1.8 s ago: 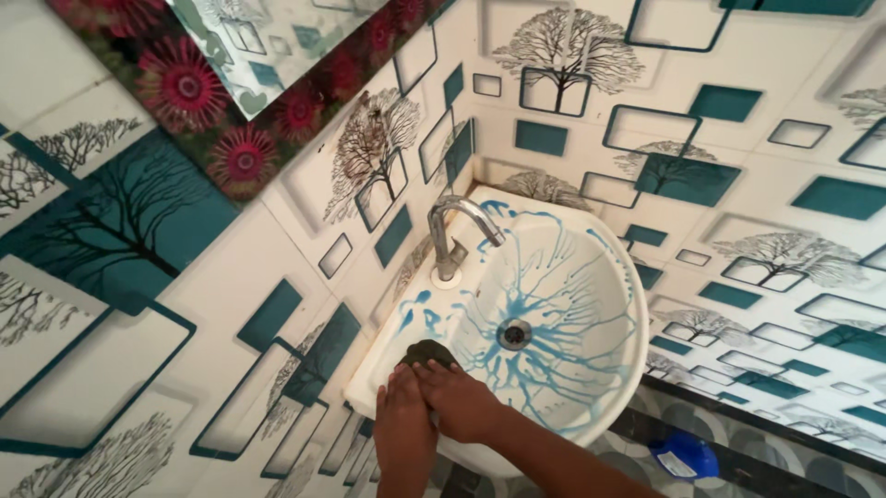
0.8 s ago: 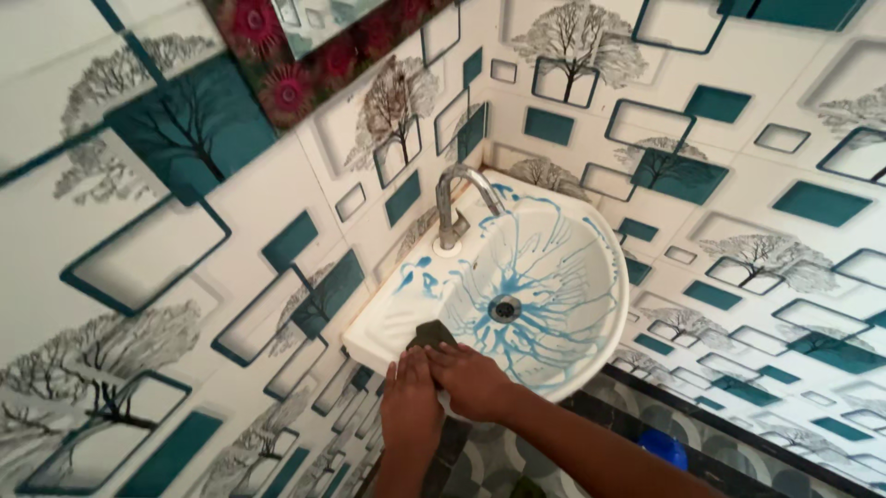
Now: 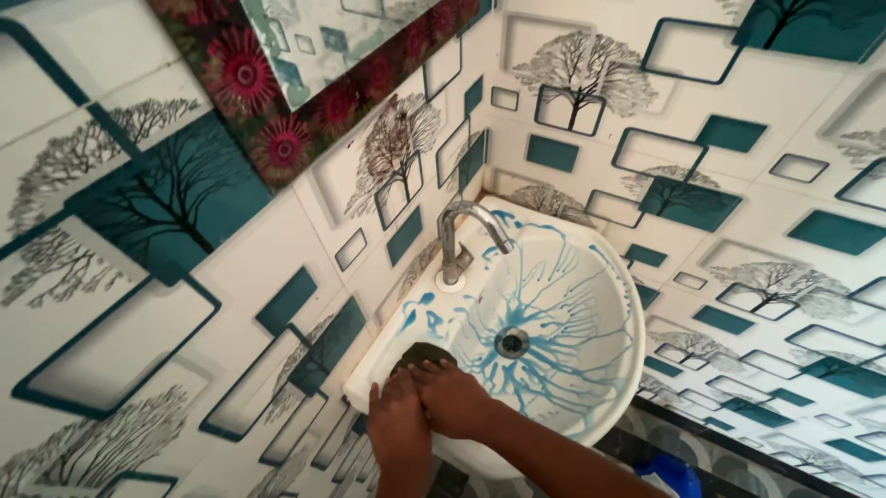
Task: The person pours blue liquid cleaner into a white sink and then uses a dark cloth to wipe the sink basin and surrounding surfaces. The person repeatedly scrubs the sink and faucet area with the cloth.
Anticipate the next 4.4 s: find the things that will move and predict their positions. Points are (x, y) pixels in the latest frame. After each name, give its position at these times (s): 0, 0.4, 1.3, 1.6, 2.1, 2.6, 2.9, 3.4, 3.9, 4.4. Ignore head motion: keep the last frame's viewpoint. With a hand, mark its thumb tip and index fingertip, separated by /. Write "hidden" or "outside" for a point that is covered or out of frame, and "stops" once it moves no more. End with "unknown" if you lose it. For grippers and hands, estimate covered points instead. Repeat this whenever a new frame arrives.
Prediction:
small dark green cloth: (425, 358) (426, 352) (425, 366) (426, 364) (425, 346) (435, 347) (438, 298) (418, 331) (422, 333) (440, 322)
left hand: (418, 406)/(403, 370) (411, 394)/(401, 366) (423, 411)/(407, 380) (423, 407)/(405, 376) (415, 388)/(399, 355) (417, 312)/(412, 291) (424, 321)/(425, 300) (414, 362)/(403, 339) (418, 379)/(405, 345) (420, 351)/(412, 321)
right hand: (424, 414)/(404, 372) (419, 403)/(402, 365) (428, 418)/(410, 379) (426, 416)/(408, 377) (422, 393)/(408, 356) (431, 329)/(421, 295) (443, 351)/(430, 306) (419, 373)/(405, 350) (427, 378)/(403, 347) (428, 344)/(423, 331)

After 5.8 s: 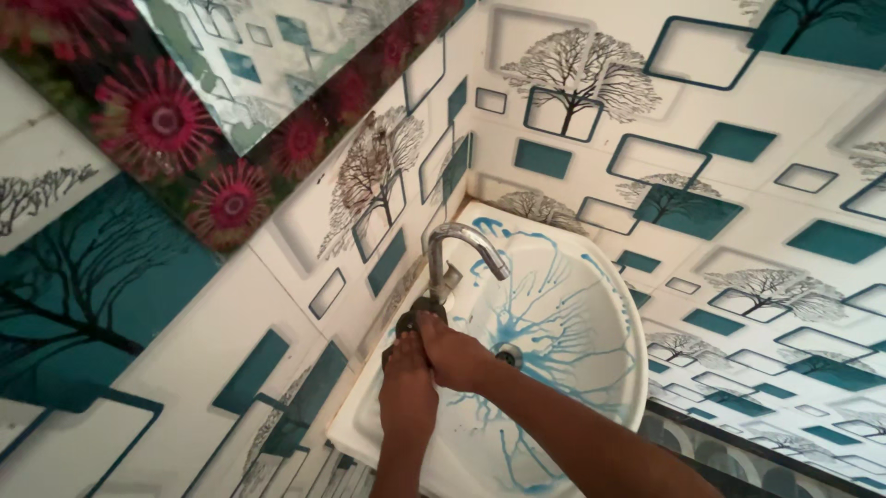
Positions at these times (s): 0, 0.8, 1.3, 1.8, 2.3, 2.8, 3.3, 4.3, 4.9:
small dark green cloth: (419, 318) (386, 366) (429, 331) (411, 320) (392, 342) (411, 320) (380, 361) (420, 332) (383, 373)
left hand: (421, 370)/(411, 333) (421, 424)/(404, 399) (453, 383)/(438, 346) (419, 374)/(408, 345) (429, 396)/(401, 367) (427, 381)/(410, 347) (407, 427)/(382, 394) (449, 393)/(424, 362) (419, 431)/(385, 404)
right hand: (437, 367)/(427, 318) (410, 407)/(387, 390) (454, 366)/(434, 336) (419, 359)/(411, 328) (410, 377)/(386, 352) (420, 360)/(410, 330) (395, 408)/(375, 378) (437, 374)/(419, 347) (399, 417)/(379, 397)

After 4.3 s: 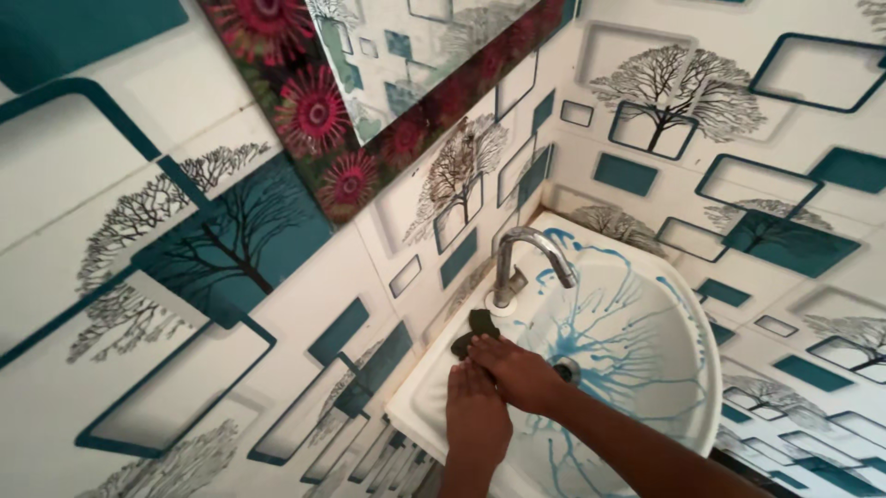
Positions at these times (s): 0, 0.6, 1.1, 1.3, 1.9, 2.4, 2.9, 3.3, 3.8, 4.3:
small dark green cloth: (475, 333) (436, 367) (442, 378) (448, 371) (465, 339) (466, 342) (501, 319) (495, 318) (451, 361) (448, 358)
left hand: (497, 398)/(476, 364) (464, 429)/(435, 397) (475, 440)/(445, 406) (475, 430)/(448, 393) (485, 402)/(460, 363) (470, 402)/(448, 362) (485, 358)/(478, 324) (488, 366)/(476, 330) (454, 418)/(431, 379) (440, 409)/(439, 366)
right hand: (488, 377)/(472, 348) (447, 411)/(430, 389) (459, 423)/(440, 400) (464, 416)/(445, 388) (474, 381)/(459, 352) (482, 399)/(457, 358) (512, 369)/(491, 331) (494, 371)/(484, 333) (451, 415)/(433, 382) (466, 412)/(449, 372)

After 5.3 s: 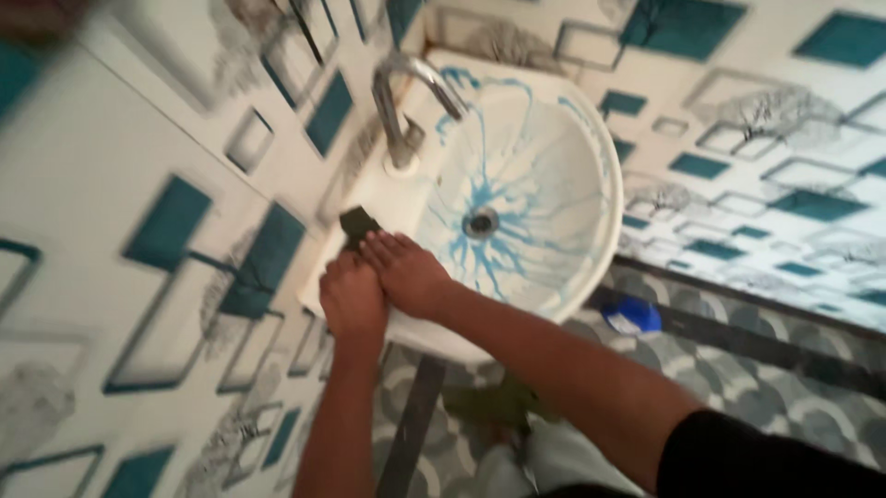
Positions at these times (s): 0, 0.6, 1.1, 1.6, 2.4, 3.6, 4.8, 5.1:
small dark green cloth: (360, 231) (376, 279) (392, 277) (380, 261) (381, 261) (379, 259) (375, 268) (375, 272)
left hand: (365, 273)/(364, 269) (389, 321)/(385, 316) (397, 325)/(389, 300) (384, 311)/(376, 279) (394, 313)/(374, 282) (403, 312)/(374, 277) (406, 326)/(371, 288) (405, 326)/(368, 294)
right hand: (385, 278)/(367, 244) (406, 328)/(383, 291) (406, 330)/(396, 290) (384, 313)/(378, 276) (398, 310)/(380, 279) (394, 308)/(378, 277) (400, 323)/(378, 288) (396, 318)/(376, 290)

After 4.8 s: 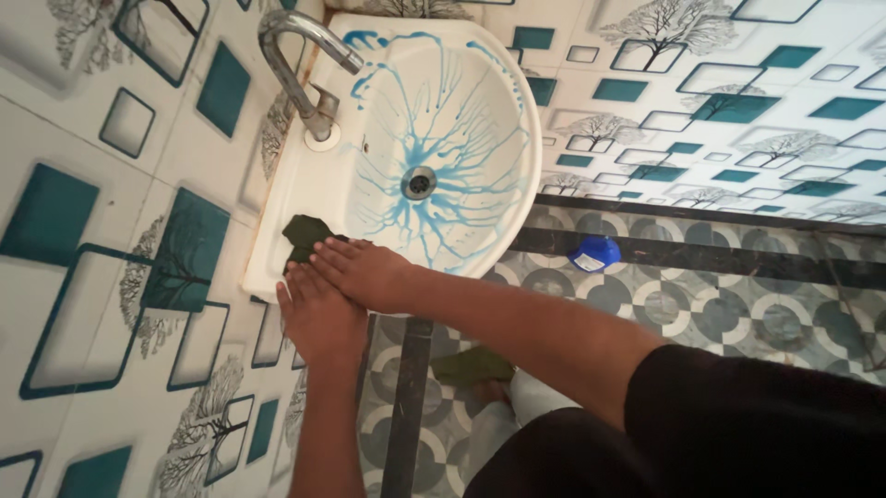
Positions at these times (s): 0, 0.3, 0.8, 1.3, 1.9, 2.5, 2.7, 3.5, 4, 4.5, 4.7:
small dark green cloth: (307, 239) (308, 243) (295, 234) (291, 229) (308, 237) (313, 236) (310, 232) (304, 194) (310, 163) stops
left hand: (353, 290)/(308, 260) (351, 290)/(307, 267) (343, 272)/(290, 256) (334, 273)/(284, 248) (355, 283)/(307, 257) (366, 284)/(315, 251) (363, 278)/(313, 247) (350, 235)/(305, 206) (348, 205)/(315, 172) (349, 199)/(318, 167) (349, 209)/(317, 175)
right hand: (346, 288)/(316, 259) (342, 285)/(316, 262) (333, 277)/(300, 257) (318, 270)/(291, 249) (343, 284)/(316, 254) (348, 285)/(321, 255) (344, 278)/(318, 250) (336, 239)/(309, 212) (342, 209)/(316, 180) (346, 201)/(324, 169) (346, 212)/(321, 180)

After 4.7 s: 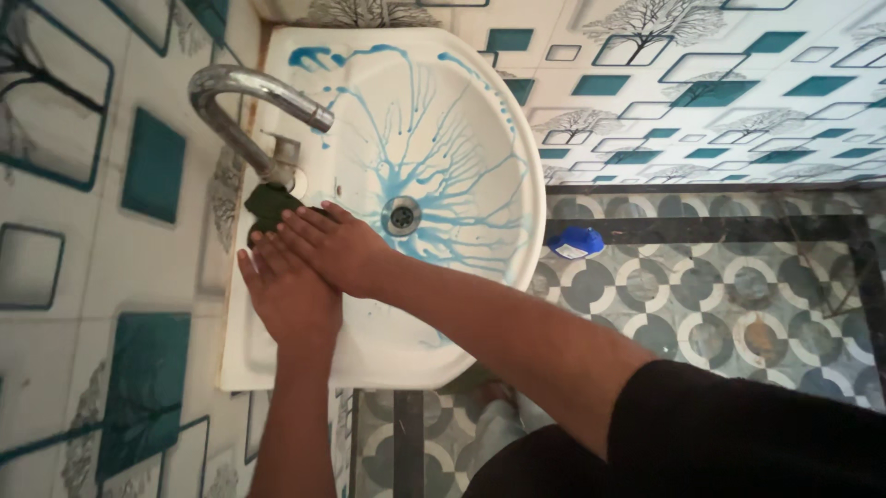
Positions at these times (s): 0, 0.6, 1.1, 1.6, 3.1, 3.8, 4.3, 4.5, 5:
small dark green cloth: (271, 212) (263, 275) (269, 319) (273, 326) (254, 300) (258, 223) (262, 209) (257, 224) (253, 301)
left hand: (319, 259)/(276, 228) (320, 324)/(268, 299) (322, 369)/(274, 351) (321, 375)/(275, 357) (308, 345)/(235, 329) (308, 262)/(265, 231) (310, 248)/(273, 217) (305, 265)/(266, 236) (306, 342)/(260, 317)
right hand: (316, 263)/(281, 231) (301, 322)/(270, 294) (310, 366)/(279, 339) (311, 371)/(282, 344) (295, 344)/(258, 317) (320, 260)/(278, 234) (318, 248)/(283, 219) (322, 270)/(280, 235) (323, 340)/(273, 315)

